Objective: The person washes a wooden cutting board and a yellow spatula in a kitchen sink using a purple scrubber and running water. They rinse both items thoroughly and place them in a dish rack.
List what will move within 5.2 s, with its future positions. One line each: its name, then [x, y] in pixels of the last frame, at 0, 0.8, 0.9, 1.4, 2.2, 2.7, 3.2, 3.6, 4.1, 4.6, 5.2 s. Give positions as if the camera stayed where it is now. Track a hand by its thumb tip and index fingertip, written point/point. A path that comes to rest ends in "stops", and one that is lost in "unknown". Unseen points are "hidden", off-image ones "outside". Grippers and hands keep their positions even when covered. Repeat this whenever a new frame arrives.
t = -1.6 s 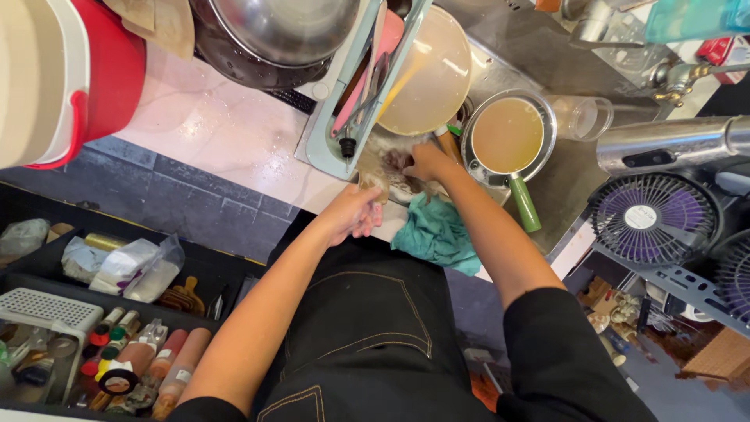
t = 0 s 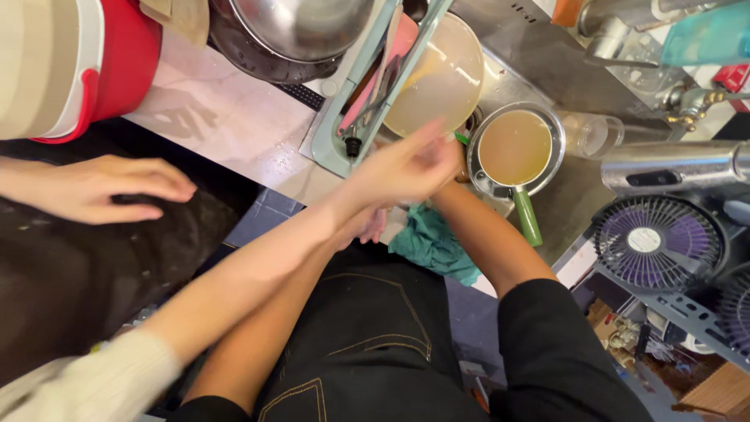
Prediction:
purple mesh scrubber: hidden [473, 214] [485, 226] [522, 243] [544, 228] [540, 231] [540, 232] [531, 222] [471, 71] outside outside
translucent brownish silicone mold: hidden hidden [449, 233] [539, 258] [555, 266] [550, 268] [539, 268] [518, 269] [456, 267] [453, 221] [519, 107]
left hand: [424, 133]/[425, 143] [429, 232]/[422, 250] [447, 240]/[436, 255] [551, 280]/[530, 271] [564, 293]/[552, 277] [562, 294]/[553, 277] [554, 296]/[543, 280] [532, 300]/[532, 279] [469, 299]/[471, 275] [463, 251]/[465, 232] [516, 119]/[511, 125]
right hand: [381, 164]/[381, 152] [498, 221]/[490, 205] [508, 234]/[500, 218] [540, 270]/[547, 244] [575, 255]/[570, 235] [569, 255]/[565, 236] [569, 258]/[565, 239] [550, 246]/[556, 230] [488, 97]/[491, 79] [562, 120]/[573, 103] [526, 121]/[501, 109]

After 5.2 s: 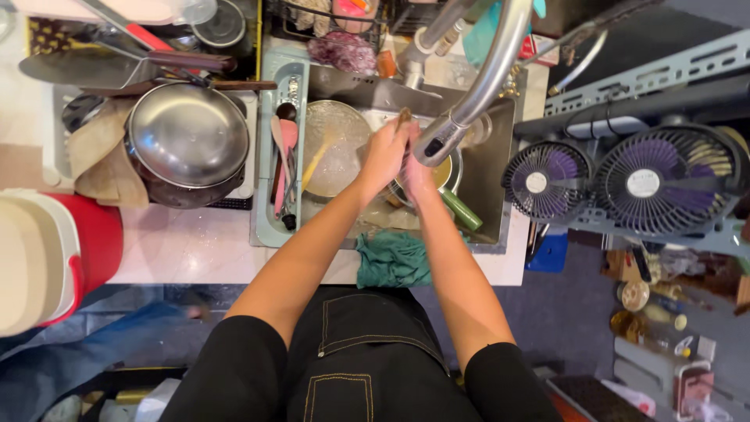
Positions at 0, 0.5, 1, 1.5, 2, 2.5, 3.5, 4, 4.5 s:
translucent brownish silicone mold: [404, 120] [402, 123] [401, 126] [390, 139] [380, 151] [456, 175] [387, 153] [384, 151] [437, 164]
left hand: [405, 129]/[407, 135] [420, 131]/[422, 106] [406, 126]/[408, 108] [408, 121]/[406, 97] [355, 148]/[372, 141] [414, 138]/[407, 132] [389, 139]/[380, 141] [390, 145]/[386, 141] [441, 137]/[434, 124]
right hand: [415, 126]/[396, 127] [420, 135]/[399, 128] [413, 109]/[406, 92] [409, 130]/[401, 123] [406, 131]/[385, 130] [496, 170]/[479, 158] [393, 148]/[382, 153] [374, 121]/[370, 125] [446, 142]/[432, 142]

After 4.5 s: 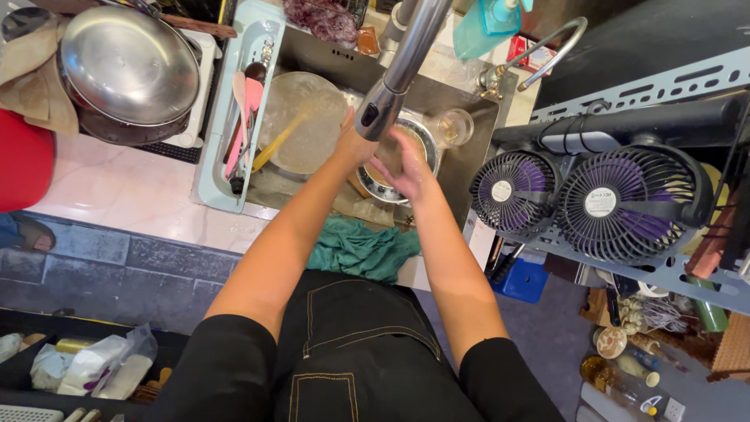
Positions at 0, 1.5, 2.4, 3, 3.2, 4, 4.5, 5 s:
translucent brownish silicone mold: [384, 150] [325, 101] [356, 144] [323, 129] [332, 132] [366, 142] [392, 151] [406, 147]
left hand: [389, 122]/[386, 108] [320, 102]/[307, 94] [360, 134]/[350, 128] [316, 127]/[306, 118] [331, 115]/[318, 93] [345, 106]/[364, 108] [364, 123]/[369, 115] [400, 104]/[388, 101]
right hand: [392, 127]/[378, 125] [324, 109]/[337, 84] [366, 143]/[363, 143] [323, 124]/[324, 112] [329, 97]/[326, 103] [376, 150]/[363, 150] [424, 166]/[418, 163] [431, 179]/[424, 175]

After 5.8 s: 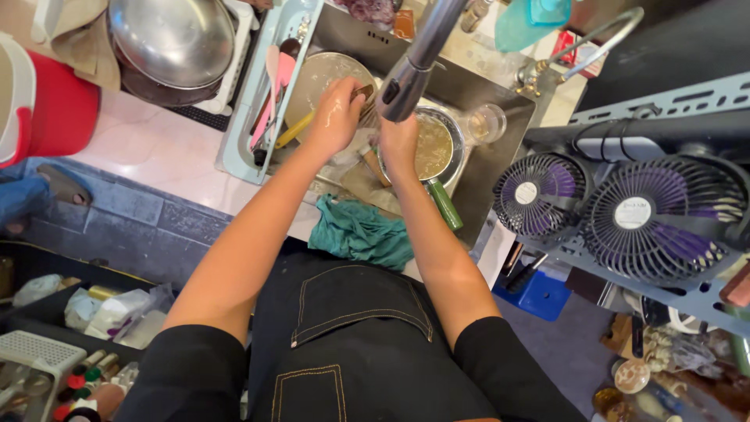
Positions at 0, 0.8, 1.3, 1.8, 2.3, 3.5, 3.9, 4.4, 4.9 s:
translucent brownish silicone mold: [367, 96] [422, 125] [356, 121] [349, 111] [351, 99] outside hidden hidden hidden
shell-patterned silicone mold: [366, 186] [366, 186] [366, 186] [366, 186] [366, 186] [366, 186] [366, 186] [367, 181] [364, 110]
left hand: [363, 97]/[361, 88] [406, 107]/[405, 89] [335, 127]/[336, 119] [325, 110]/[317, 50] [302, 141]/[311, 117] [291, 158]/[300, 148] [285, 175]/[296, 164] [308, 195]/[316, 182] [327, 152]/[327, 136]
right hand: [384, 109]/[384, 107] [431, 145]/[413, 132] [348, 118]/[353, 107] [322, 85]/[342, 85] [319, 53]/[315, 23] [359, 94]/[361, 89] [348, 181]/[363, 173] [364, 188]/[375, 183] [379, 109]/[379, 118]

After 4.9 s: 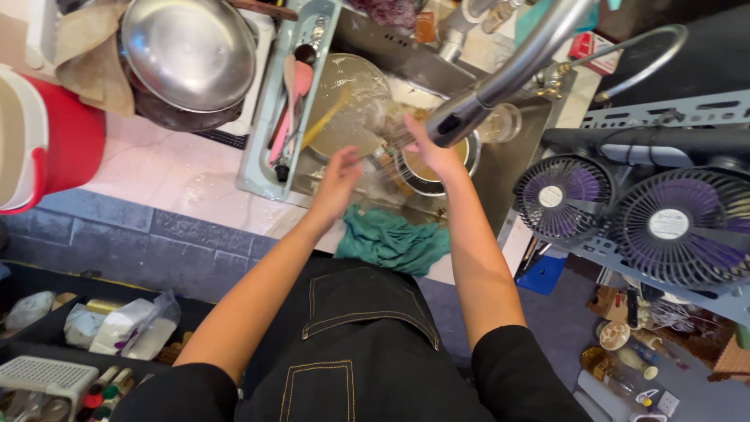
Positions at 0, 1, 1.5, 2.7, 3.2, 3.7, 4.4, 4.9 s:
shell-patterned silicone mold: [389, 120] [416, 130] [405, 141] [410, 133] [421, 137] [475, 166] [458, 161] [420, 138]
left hand: [359, 169]/[355, 150] [344, 121]/[351, 115] [376, 115]/[395, 120] [400, 156]/[402, 122] [381, 139]/[388, 136] [419, 133]/[426, 131] [424, 115]/[426, 109] [377, 106]/[382, 99]
right hand: [408, 120]/[405, 127] [444, 122]/[441, 117] [431, 134]/[426, 126] [431, 127]/[415, 107] [473, 131]/[463, 113] [525, 195]/[521, 180] [487, 195]/[480, 184] [473, 180]/[465, 174]

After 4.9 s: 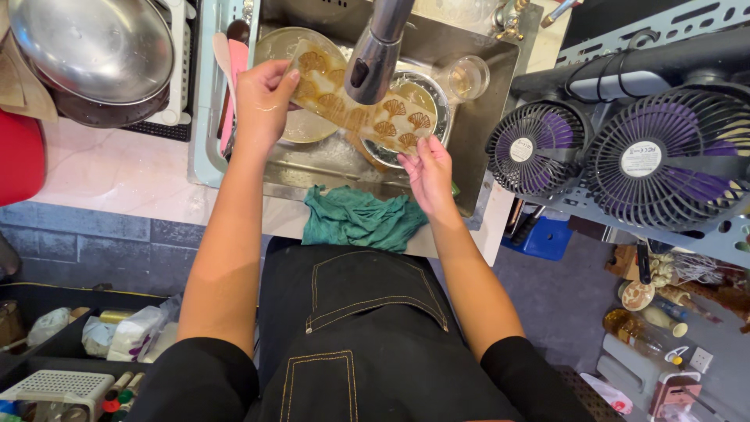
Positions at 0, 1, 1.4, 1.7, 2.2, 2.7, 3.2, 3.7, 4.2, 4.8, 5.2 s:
shell-patterned silicone mold: [357, 103] [357, 98] [363, 99] [371, 116] [379, 112] [323, 90] [342, 94] [405, 93] [333, 115] [332, 101] [400, 109]
left hand: [296, 74]/[302, 66] [289, 78]/[293, 68] [297, 79]/[304, 76] [346, 84]/[344, 85] [372, 100]/[367, 74] [323, 87]/[331, 87] [355, 105]/[354, 92] [394, 85]/[385, 74] [316, 98]/[322, 89] [323, 76]/[324, 60] [382, 124]/[383, 107]
right hand: [424, 140]/[416, 135] [420, 125]/[412, 124] [428, 126]/[419, 119] [402, 109]/[395, 113] [389, 90]/[377, 82] [334, 81]/[337, 80] [361, 80]/[360, 88] [399, 92]/[408, 77] [327, 92]/[330, 83] [336, 106]/[347, 90] [419, 88]/[428, 89]

